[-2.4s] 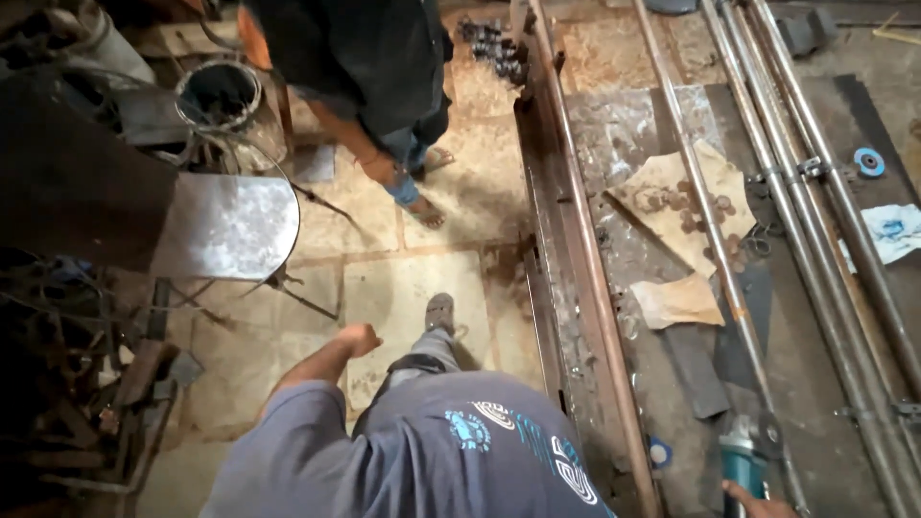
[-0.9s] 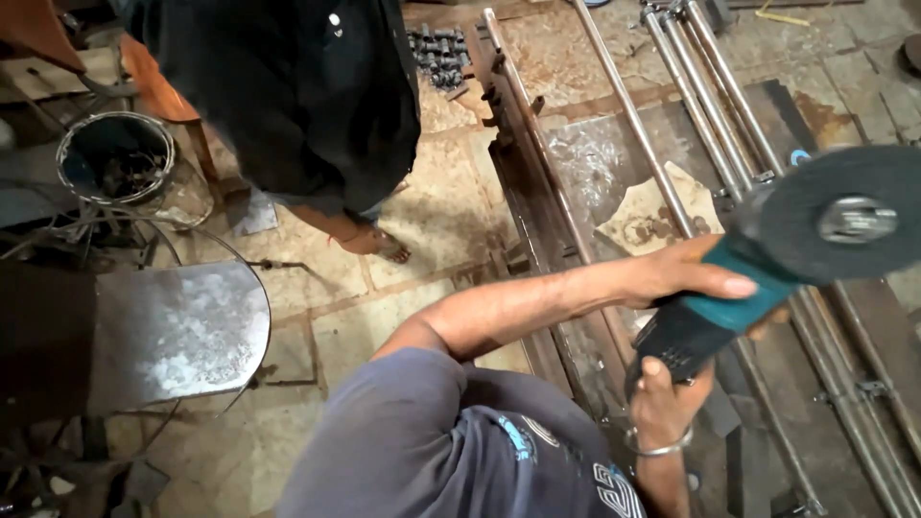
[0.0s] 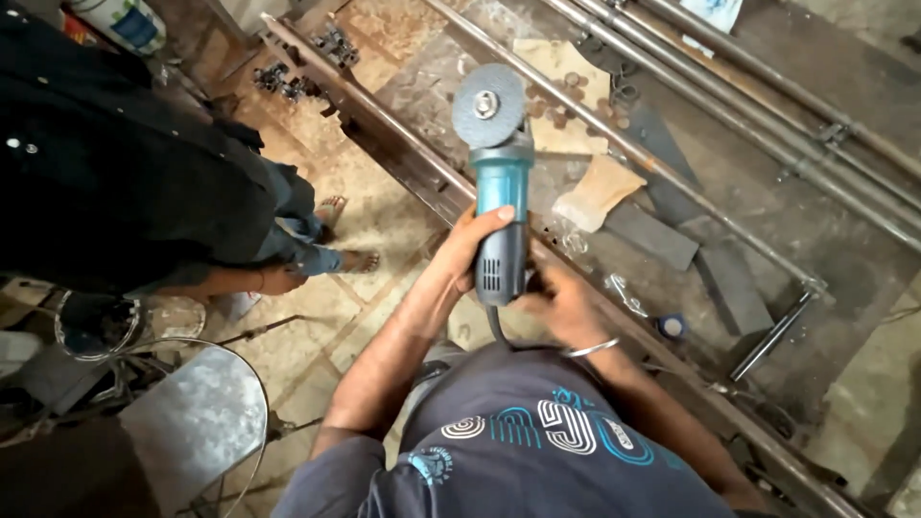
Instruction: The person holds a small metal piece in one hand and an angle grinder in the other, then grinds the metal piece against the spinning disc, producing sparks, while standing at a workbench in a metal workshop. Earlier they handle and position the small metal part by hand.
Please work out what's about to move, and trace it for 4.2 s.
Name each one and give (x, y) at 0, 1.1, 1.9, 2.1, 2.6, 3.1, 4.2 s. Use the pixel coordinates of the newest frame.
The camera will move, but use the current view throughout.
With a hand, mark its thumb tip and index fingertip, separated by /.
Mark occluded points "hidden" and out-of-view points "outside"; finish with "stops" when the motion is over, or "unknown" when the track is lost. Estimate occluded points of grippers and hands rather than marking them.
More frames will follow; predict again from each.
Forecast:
teal angle grinder: (501, 184) (480, 190) (460, 179) (467, 196) (518, 242) (542, 265) (545, 275)
small metal drill bit: hidden (532, 270) (533, 301) (544, 351) (613, 318) (630, 276) (633, 256)
left hand: (507, 213)/(513, 204) (482, 198)/(503, 204) (464, 195)/(478, 192) (468, 215)/(472, 201) (520, 256)/(522, 253) (548, 281)/(545, 271) (555, 288)/(545, 277)
right hand: (515, 302)/(523, 259) (502, 294)/(521, 251) (525, 281)/(527, 274) (549, 337)/(552, 328) (611, 318)/(612, 301) (632, 291)/(632, 280) (650, 259)/(640, 258)

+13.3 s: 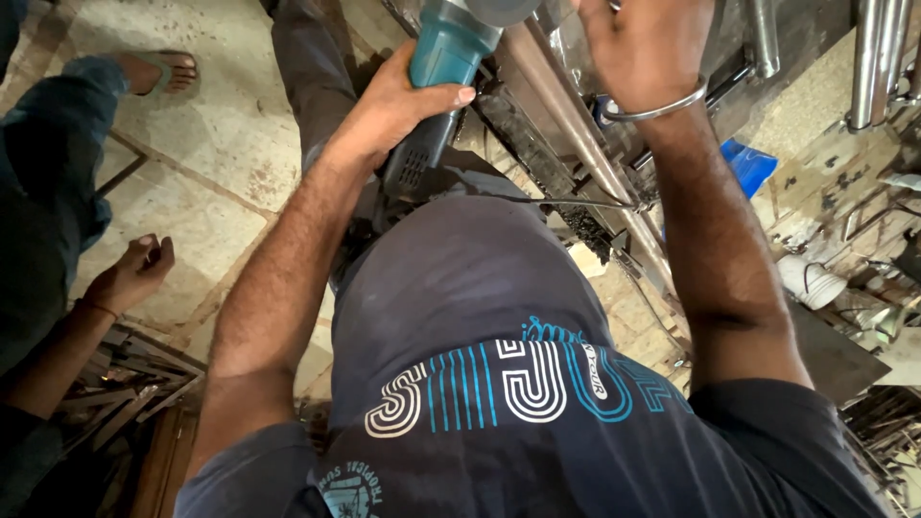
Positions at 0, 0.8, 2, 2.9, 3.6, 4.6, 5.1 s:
small metal drill bit: hidden (638, 91) outside outside outside outside (668, 51)
right hand: outside (671, 88)/(633, 83) outside outside outside outside (692, 69)/(675, 40)

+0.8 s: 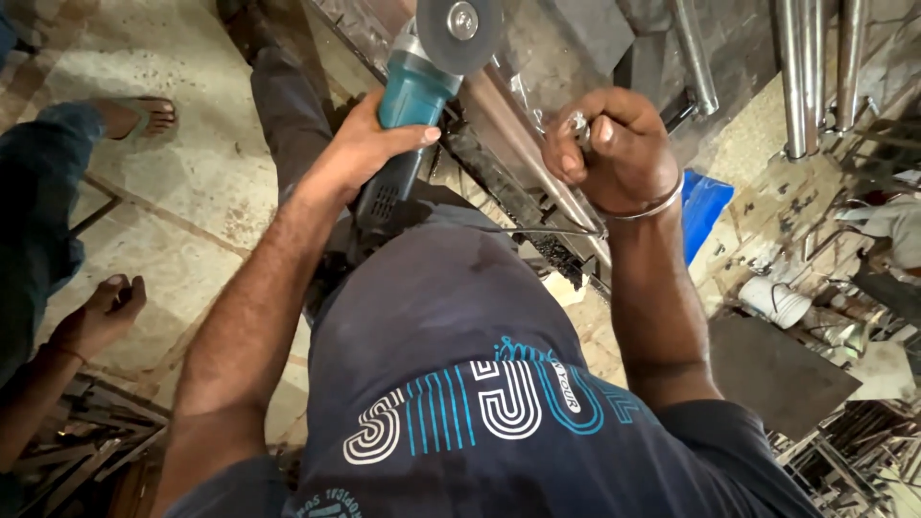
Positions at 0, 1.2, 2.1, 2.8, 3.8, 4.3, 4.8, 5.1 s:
small metal drill bit: (581, 132) (524, 43) (522, 43) (526, 44) (529, 41) (602, 99) (618, 112) (615, 107)
right hand: (609, 130)/(577, 126) (532, 49)/(534, 39) (530, 50)/(533, 43) (530, 54)/(535, 46) (536, 50)/(540, 38) (624, 114)/(608, 90) (637, 135)/(616, 113) (637, 128)/(613, 107)

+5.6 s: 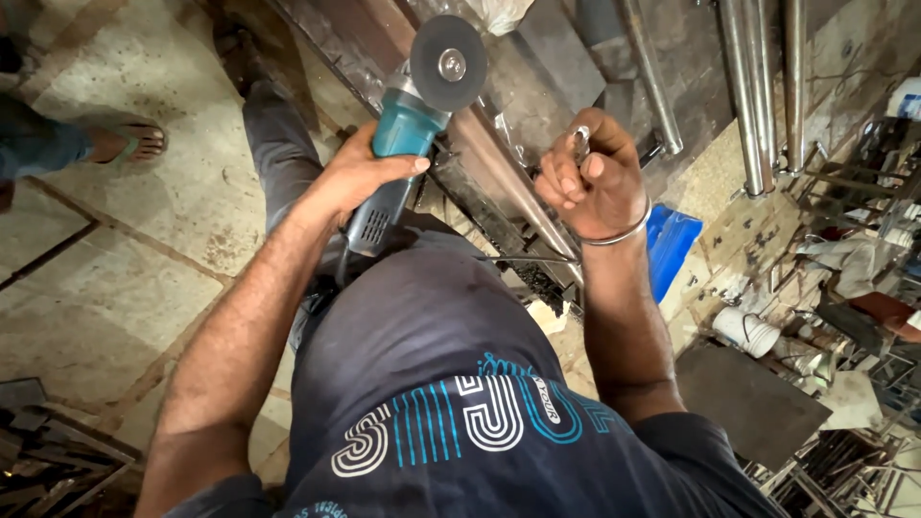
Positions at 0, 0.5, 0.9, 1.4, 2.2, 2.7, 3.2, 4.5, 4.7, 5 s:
small metal drill bit: (581, 147) (581, 142) (572, 123) (518, 86) (507, 90) stops
right hand: (600, 164)/(578, 144) (602, 153)/(573, 146) (590, 135)/(573, 125) (520, 95)/(526, 84) (512, 98)/(517, 88) (510, 99)/(511, 87) stops

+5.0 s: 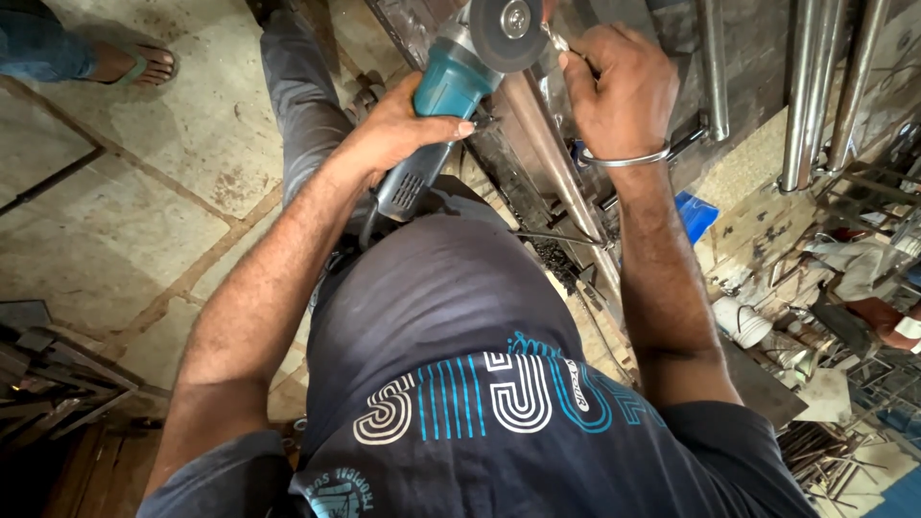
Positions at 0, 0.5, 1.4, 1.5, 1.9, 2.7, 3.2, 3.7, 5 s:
small metal drill bit: (568, 50) (567, 51) (567, 51) (567, 51) (569, 52) (643, 145) (639, 148) (580, 71) (567, 54)
right hand: (571, 57)/(573, 45) (570, 58)/(574, 48) (572, 60)/(574, 50) (571, 60)/(575, 49) (570, 62)/(576, 47) (658, 151)/(623, 152) (659, 153)/(622, 151) (584, 77)/(586, 67) (566, 56)/(578, 58)

